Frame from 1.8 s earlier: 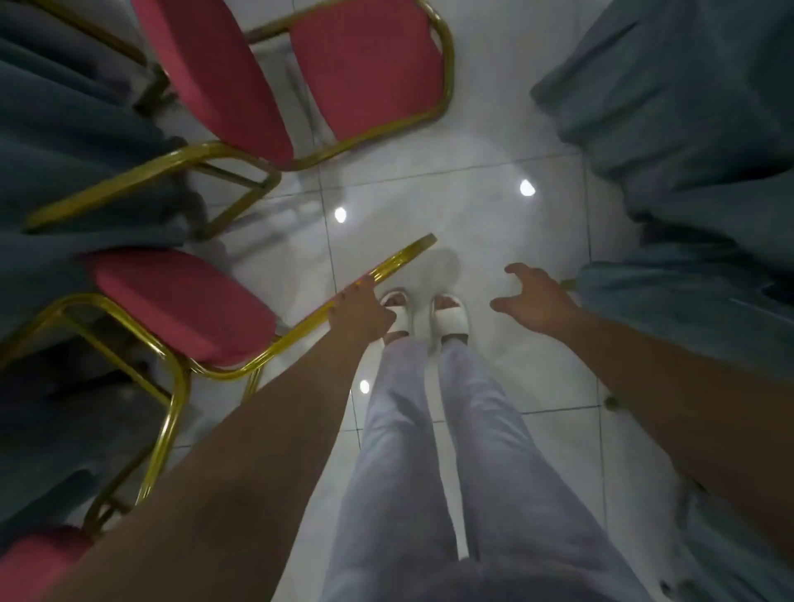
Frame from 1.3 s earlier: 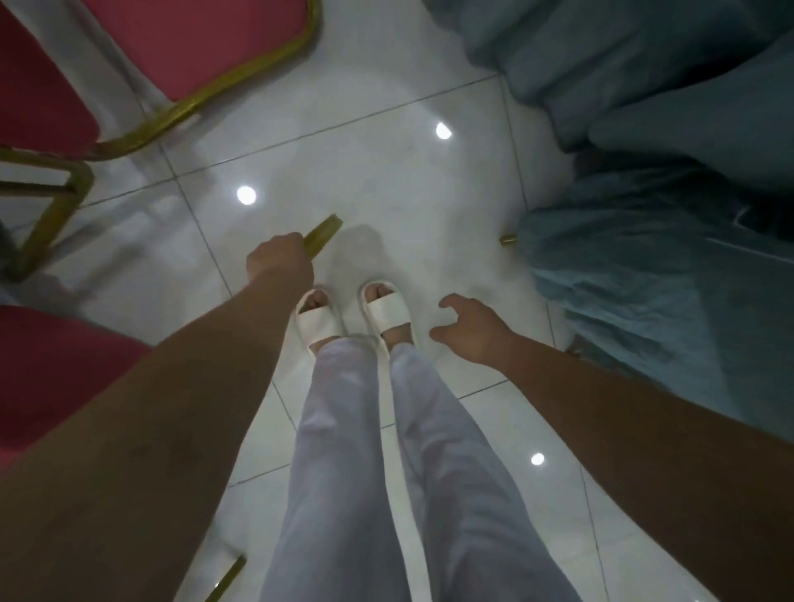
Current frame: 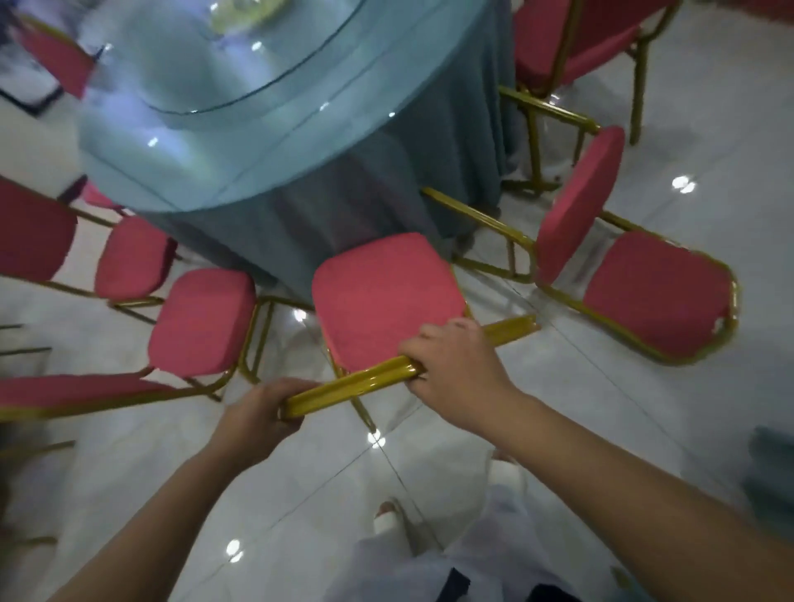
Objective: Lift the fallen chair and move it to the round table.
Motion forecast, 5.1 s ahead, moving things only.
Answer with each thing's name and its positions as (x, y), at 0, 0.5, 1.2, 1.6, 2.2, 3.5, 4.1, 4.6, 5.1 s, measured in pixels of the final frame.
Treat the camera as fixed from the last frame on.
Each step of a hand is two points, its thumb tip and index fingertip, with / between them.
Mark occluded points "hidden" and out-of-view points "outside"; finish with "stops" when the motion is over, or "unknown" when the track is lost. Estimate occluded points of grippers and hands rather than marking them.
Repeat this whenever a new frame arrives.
red chair with gold frame: (391, 333) (347, 330) (429, 296) stops
red chair with gold frame: (605, 254) (605, 254) (605, 254) (605, 254) (605, 254) (605, 254) (605, 254) (605, 254) (617, 266)
left hand: (299, 422)/(318, 388) (232, 457)/(189, 414) (405, 510)/(425, 449) (530, 495)/(560, 436) (708, 313)/(718, 265) outside outside (792, 350)/(768, 361) (669, 344)/(660, 361)
right hand: (404, 374)/(406, 370) (291, 388)/(275, 376) (497, 557)/(550, 518) (619, 539)/(671, 509) outside outside outside outside (705, 262)/(701, 253)

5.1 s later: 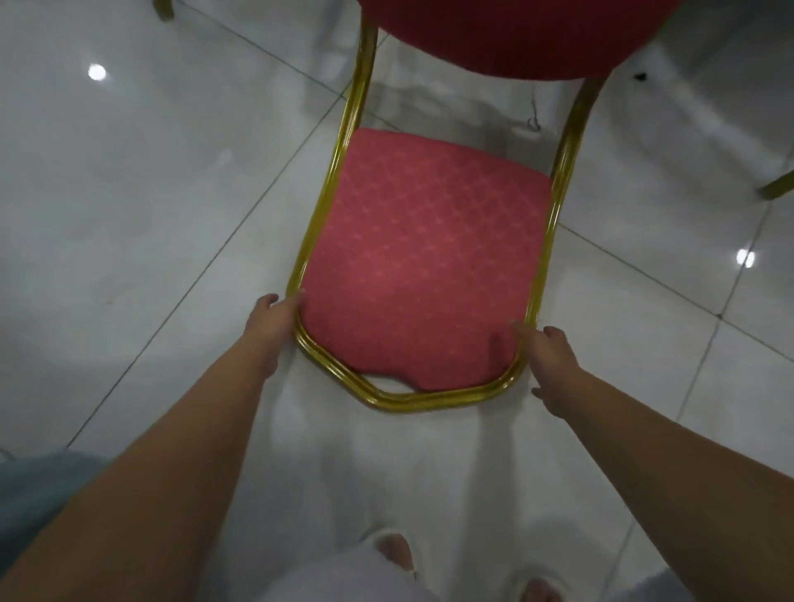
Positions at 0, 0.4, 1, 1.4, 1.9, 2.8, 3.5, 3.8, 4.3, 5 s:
red chair with gold frame: (453, 155) (463, 144) hidden outside stops
left hand: (304, 288)/(283, 296) (280, 302)/(278, 300) unknown
right hand: (510, 318)/(538, 328) (516, 345)/(526, 350) unknown

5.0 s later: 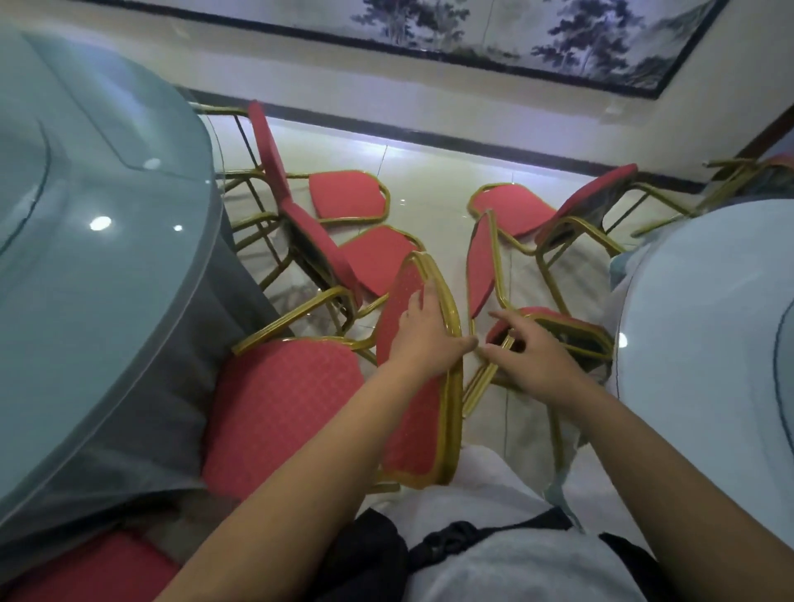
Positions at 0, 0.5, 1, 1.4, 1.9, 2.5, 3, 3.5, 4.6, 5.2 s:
red chair with gold frame: (345, 258) (345, 258) (345, 258) (345, 258) (345, 258) (345, 258) (345, 258) (345, 258) (345, 258) (367, 271)
left hand: (477, 339)/(431, 276) (435, 370)/(410, 293) (378, 376)/(332, 339) (386, 301)/(360, 260) (395, 243)/(374, 216) (434, 96)/(418, 86) (413, 62)/(404, 59) (377, 9)/(361, 10) (457, 158)/(454, 181) (421, 260)/(427, 269)
right hand: (481, 343)/(489, 305) (459, 297)/(443, 278) (432, 292)/(414, 277) (407, 276)/(399, 254) (434, 226)/(434, 209) (476, 86)/(473, 81) (453, 32)/(450, 32) outside (417, 111)/(394, 120) (379, 226)/(364, 225)

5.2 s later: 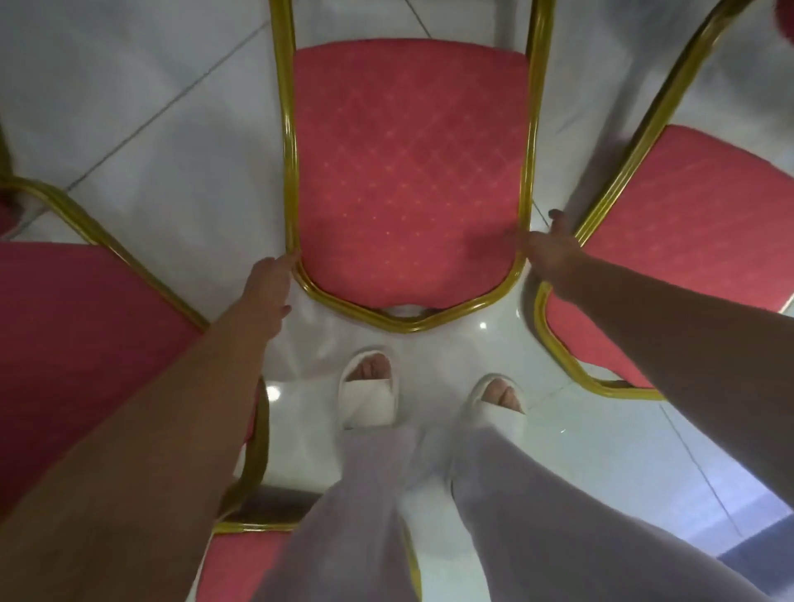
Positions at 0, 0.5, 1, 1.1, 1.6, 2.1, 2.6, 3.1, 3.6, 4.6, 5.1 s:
red chair with gold frame: (412, 112) (425, 132) hidden hidden outside stops
red chair with gold frame: (701, 205) (701, 205) (701, 205) (701, 205) (701, 205) (701, 205) (701, 205) (701, 205) (625, 216) outside outside
left hand: (305, 248)/(294, 259) (262, 288)/(278, 307) unknown
right hand: (502, 236)/(546, 217) (540, 267)/(542, 276) unknown

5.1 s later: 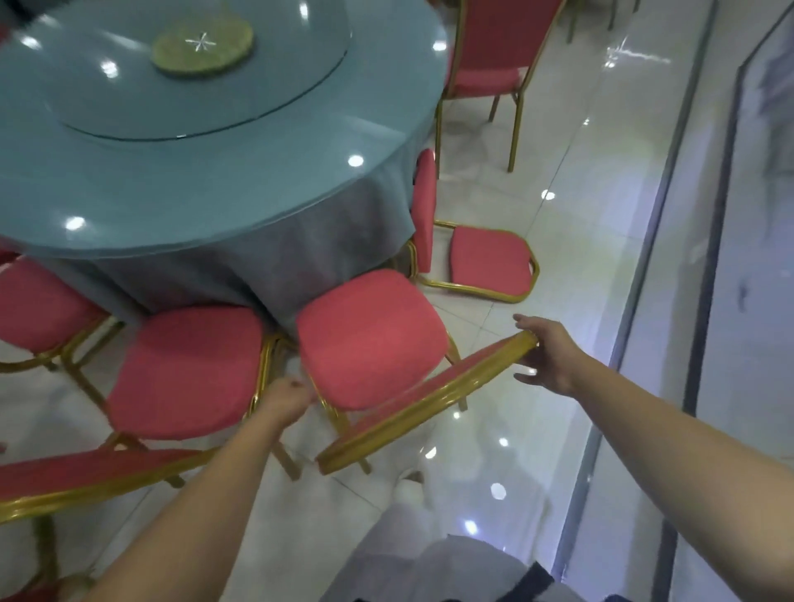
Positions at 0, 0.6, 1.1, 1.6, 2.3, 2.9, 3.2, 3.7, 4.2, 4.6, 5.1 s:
red chair with gold frame: (391, 366) (397, 335) stops
red chair with gold frame: (453, 246) (453, 246) (453, 246) (453, 246) (453, 246) (453, 246) (460, 256) (474, 254) (493, 187) (492, 190) (484, 203)
left hand: (312, 394)/(311, 395) (525, 284)/(521, 281) (529, 241)/(509, 235) (523, 172)/(502, 174) (614, 192)/(599, 211) (555, 249)/(548, 267) (515, 278)/(516, 301) (534, 264)/(541, 272) (614, 162)/(609, 169) (619, 136)/(627, 137) (602, 115)/(591, 142)
right hand: (513, 327)/(506, 329) (623, 283)/(620, 287) (609, 191)/(603, 198) (621, 130)/(616, 131) (579, 111)/(566, 113) (534, 196)/(514, 190) (502, 235)/(496, 227) (523, 213)/(519, 213) (587, 105)/(576, 113) (592, 78)/(594, 80) (603, 50)/(582, 64)

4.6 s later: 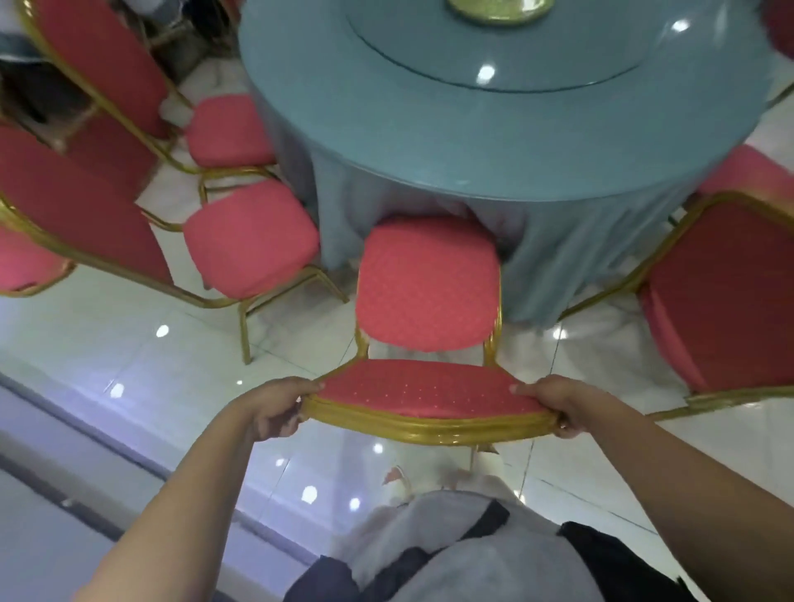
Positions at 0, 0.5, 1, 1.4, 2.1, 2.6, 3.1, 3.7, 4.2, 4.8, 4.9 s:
red chair with gold frame: (428, 338) (430, 342) (434, 313) (434, 313) hidden hidden hidden hidden hidden hidden hidden
red chair with gold frame: (105, 155) (105, 155) (105, 155) (105, 155) (105, 155) (105, 155) (105, 155) (105, 155) (105, 155) (98, 97) (79, 84)
left hand: (324, 389)/(316, 398) (324, 341)/(313, 346) (288, 315)/(291, 324) (74, 332)/(43, 335) outside outside outside outside (42, 152)/(40, 158) (35, 142)/(42, 144) (7, 120)/(14, 123)
right hand: (507, 393)/(522, 409) (464, 350)/(472, 339) (297, 292)/(303, 269) (119, 247)/(122, 229) outside outside outside outside/(10, 62) (66, 124)/(63, 120) (44, 120)/(45, 124) (17, 101)/(18, 107)

